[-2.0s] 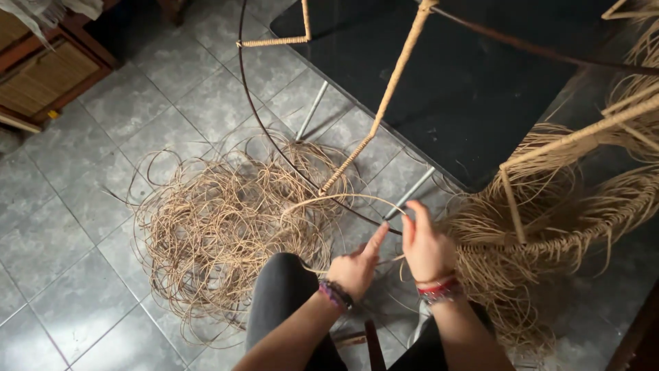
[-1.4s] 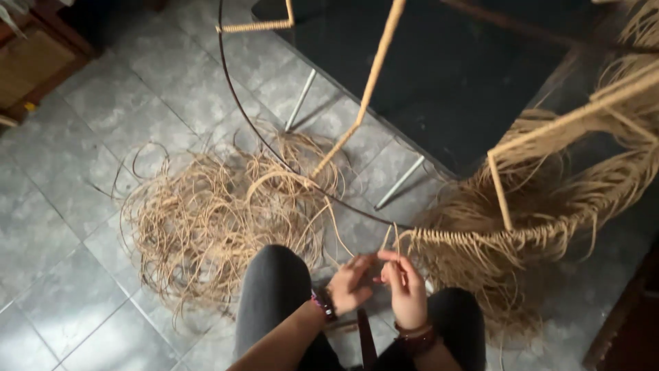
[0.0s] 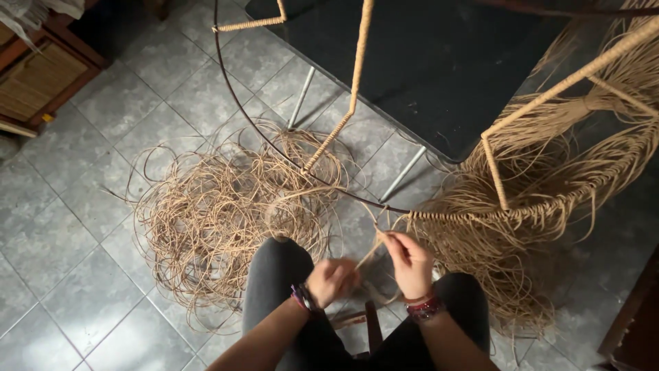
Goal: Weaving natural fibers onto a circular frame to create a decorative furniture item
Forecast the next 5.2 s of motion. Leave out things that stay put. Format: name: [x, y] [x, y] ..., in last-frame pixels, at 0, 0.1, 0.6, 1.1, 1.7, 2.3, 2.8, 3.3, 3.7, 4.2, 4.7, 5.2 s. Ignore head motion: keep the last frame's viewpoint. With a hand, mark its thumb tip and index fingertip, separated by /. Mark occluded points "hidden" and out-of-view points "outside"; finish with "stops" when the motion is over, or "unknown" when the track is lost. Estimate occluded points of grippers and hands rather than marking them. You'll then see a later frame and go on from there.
tan fiber strand: [377, 235] [380, 233] [378, 229] [379, 226] [376, 217] [391, 231] [384, 225] [390, 213] [388, 210] [389, 211] [388, 222] [393, 228]
left hand: [355, 266]/[354, 277] [369, 273]/[364, 266] [381, 259]/[387, 268] [375, 309]/[371, 302] [362, 300]/[365, 296] [370, 264]/[373, 260] [387, 233]/[387, 215] [386, 181]/[381, 179] [376, 157]/[371, 163] [373, 201]/[373, 202] [371, 242]/[383, 236] [384, 204]/[394, 208]
right hand: [382, 238]/[380, 235] [388, 236]/[387, 234] [387, 239]/[382, 237] [392, 238]/[387, 235] [393, 232]/[383, 226] [402, 239]/[392, 236] [388, 241]/[382, 250] [400, 240]/[390, 228] [400, 251]/[393, 237] [397, 254]/[385, 246] [392, 248]/[388, 244] [396, 250]/[392, 261]

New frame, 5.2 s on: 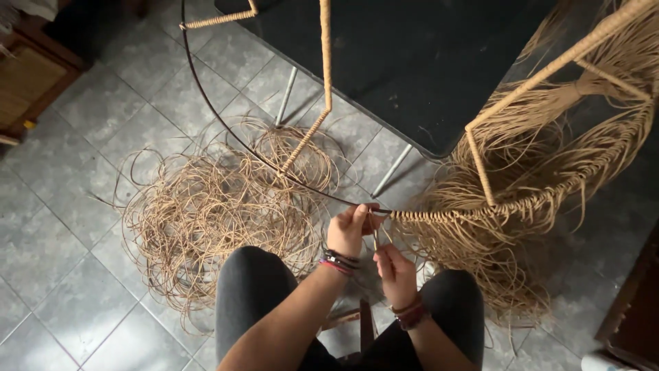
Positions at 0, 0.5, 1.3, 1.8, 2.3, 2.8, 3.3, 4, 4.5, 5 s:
tan fiber strand: [376, 227] [390, 212] hidden hidden hidden hidden hidden hidden hidden hidden
tan fiber strand: hidden hidden hidden hidden [247, 228] [227, 212] [217, 233] [217, 257] [219, 246] [234, 246]
left hand: [365, 203]/[376, 206] [399, 222]/[392, 217] [411, 278]/[414, 258] [246, 220]/[251, 218] [259, 229]/[254, 223] [233, 255]/[230, 249] [195, 218]/[208, 216] [196, 235]/[198, 234] [271, 277]/[274, 283] [240, 252]/[263, 268]
right hand: [380, 250]/[377, 261] [391, 267]/[392, 261] [424, 276]/[445, 257] [258, 244]/[238, 218] [258, 240]/[256, 223] [242, 210]/[238, 216] [258, 242]/[262, 255] [240, 261]/[250, 280] [231, 243]/[230, 262] [264, 241]/[259, 251]

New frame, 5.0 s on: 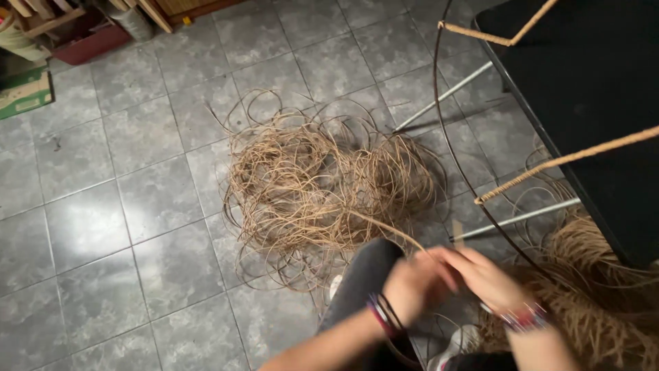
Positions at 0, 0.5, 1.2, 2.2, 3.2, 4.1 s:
tan fiber strand: [412, 243] [403, 251] [388, 227] [453, 243] [551, 344] [500, 339]
left hand: [433, 257]/[445, 282] [329, 187]/[341, 181] [355, 204]/[353, 202] [449, 288]/[465, 274] [578, 356]/outside [444, 330]/[428, 337]
right hand: [440, 253]/[422, 258] [467, 285]/[467, 311] [415, 244]/[401, 233] [461, 256]/[447, 264] [523, 365]/outside outside

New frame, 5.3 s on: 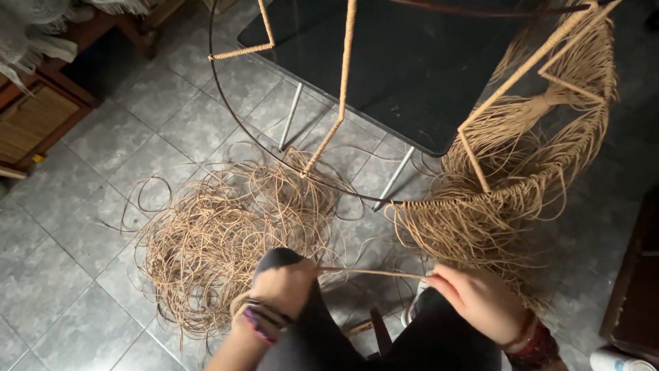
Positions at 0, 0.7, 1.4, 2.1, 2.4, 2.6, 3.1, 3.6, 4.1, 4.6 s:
tan fiber strand: [371, 272] [370, 257] [356, 228] [373, 208] [375, 216] [380, 214] [370, 207] [370, 222] [372, 223] [374, 226]
left hand: [315, 279]/[318, 277] [319, 253]/[319, 247] [326, 232]/[323, 211] [367, 223]/[364, 225] [375, 250]/[376, 242] [374, 210]/[374, 211] [376, 242]/[372, 219] [371, 262]/[377, 270] [380, 244]/[386, 254] [381, 309]/[380, 311]
right hand: [427, 285]/[432, 284] [424, 276]/[429, 277] [396, 230]/[395, 227] [374, 218]/[378, 194] [381, 243]/[371, 235] [384, 238]/[388, 239] [386, 231]/[382, 237] [380, 230]/[379, 225] [377, 227]/[376, 230] [383, 227]/[374, 230]

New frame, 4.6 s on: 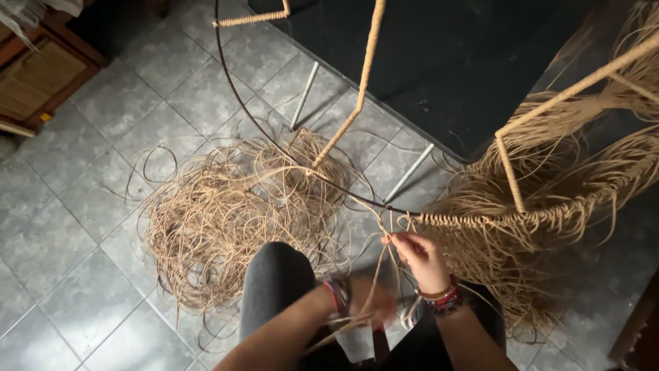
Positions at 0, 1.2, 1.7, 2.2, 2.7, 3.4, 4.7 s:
tan fiber strand: [385, 235] [401, 235] [401, 220] [394, 212] [396, 218] [398, 215] hidden
left hand: [382, 324]/[381, 326] [393, 265]/[390, 235] [397, 202]/[392, 205] [391, 174]/[386, 176] [382, 255]/[392, 238] [389, 201]/[397, 206] [278, 241]/[279, 235]
right hand: [395, 240]/[385, 241] [410, 245]/[399, 244] [407, 237]/[403, 238] [400, 253]/[390, 252] [397, 253]/[384, 249] [391, 235]/[392, 236] [308, 266]/[298, 250]

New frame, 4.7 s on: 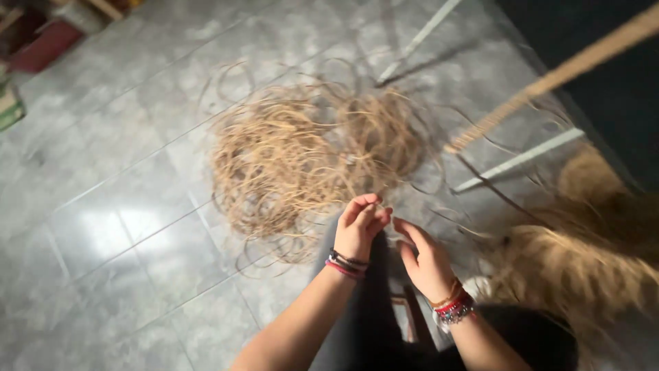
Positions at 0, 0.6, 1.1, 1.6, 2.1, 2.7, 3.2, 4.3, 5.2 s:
tan fiber strand: hidden [304, 165] [307, 176] [349, 222] [356, 188] [424, 181] [455, 227] [519, 273] [510, 310]
left hand: [374, 206]/[376, 200] [302, 163]/[305, 165] [296, 197]/[307, 211] [299, 168]/[311, 164] [418, 267]/[412, 256] [464, 282]/[467, 283] [465, 246]/[469, 266] [502, 330]/[490, 326] [535, 347]/[554, 334]
right hand: [403, 243]/[397, 223] [337, 190]/[334, 175] [328, 193]/[321, 199] [404, 235]/[399, 242] [371, 200]/[369, 215] [458, 248]/[447, 218] [492, 295]/[473, 277] [535, 288]/[501, 287] [498, 329]/[479, 336]

